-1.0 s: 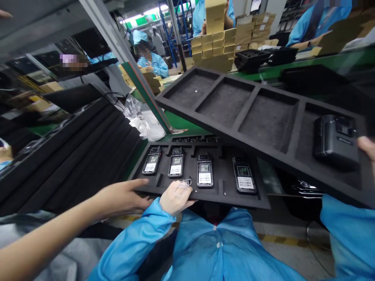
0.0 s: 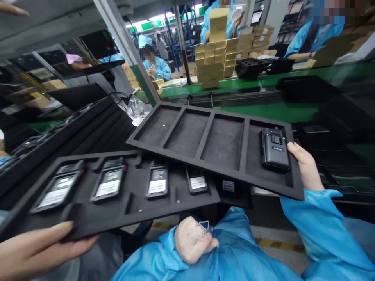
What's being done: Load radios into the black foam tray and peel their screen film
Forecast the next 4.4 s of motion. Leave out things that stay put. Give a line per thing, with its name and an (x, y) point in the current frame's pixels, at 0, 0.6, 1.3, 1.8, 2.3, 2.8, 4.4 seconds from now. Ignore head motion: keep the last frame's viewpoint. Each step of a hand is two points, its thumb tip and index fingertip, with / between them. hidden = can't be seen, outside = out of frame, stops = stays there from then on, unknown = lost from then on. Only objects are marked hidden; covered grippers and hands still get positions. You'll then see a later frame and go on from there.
black foam tray with four rectangular compartments: (217, 146) (225, 150) (185, 171) stops
black handheld radio: (275, 148) (287, 162) (233, 170) (231, 167) (229, 166) (230, 167) (236, 167)
black radio battery cover: (277, 154) (289, 167) (234, 174) (233, 173) hidden hidden (238, 173)
bunch of thin white loops: (203, 227) (174, 200) (207, 192) (219, 185) (220, 185) (220, 182) (217, 172)
left hand: (214, 239)/(208, 236) (186, 204)/(185, 212) (223, 208)/(216, 192) (232, 208)/(227, 182) (229, 202)/(227, 182) (243, 215)/(227, 180) (235, 182)/(230, 177)
right hand: (287, 143)/(280, 140) (298, 161)/(291, 158) (245, 169)/(246, 155) (240, 180)/(233, 168) (236, 175)/(224, 167) (238, 171)/(228, 170) (245, 163)/(243, 158)

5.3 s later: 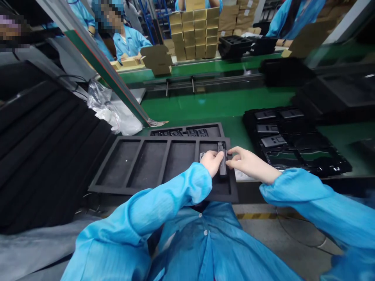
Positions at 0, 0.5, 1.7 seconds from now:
black handheld radio: (222, 159) (220, 160) (214, 163)
black radio battery cover: (225, 162) (223, 164) (247, 156)
bunch of thin white loops: (203, 156) (203, 153) (160, 186)
left hand: (224, 153)/(223, 160) (223, 154)/(221, 160) (175, 198)/(177, 203)
right hand: (226, 162)/(227, 155) (222, 162)/(227, 154) (248, 151)/(247, 145)

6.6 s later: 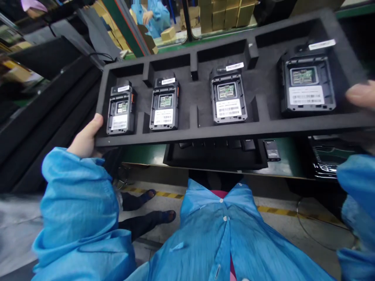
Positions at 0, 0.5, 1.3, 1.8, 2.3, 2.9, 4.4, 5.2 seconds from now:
notched black foam tray with four radios: (208, 92) (199, 147) stops
bunch of thin white loops: hidden hidden (239, 134) (242, 135) (247, 147) (252, 149) stops
small white wiping cloth: hidden hidden (273, 139) (272, 142) (280, 140) (261, 139) (256, 141) (267, 132)

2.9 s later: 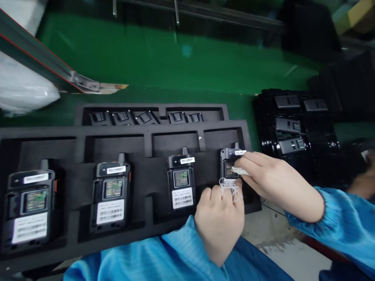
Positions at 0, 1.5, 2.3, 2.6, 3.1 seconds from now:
small white wiping cloth: (240, 170) (234, 172) (256, 175) (244, 172) (233, 165)
left hand: (236, 197)/(238, 185) (230, 194)/(231, 199) (232, 194)/(238, 179) (233, 194)/(238, 180) (233, 190)/(232, 193)
right hand: (246, 172)/(238, 170) (241, 173)/(241, 175) (255, 172)/(249, 172) (244, 171)/(238, 168) (242, 172)/(238, 175)

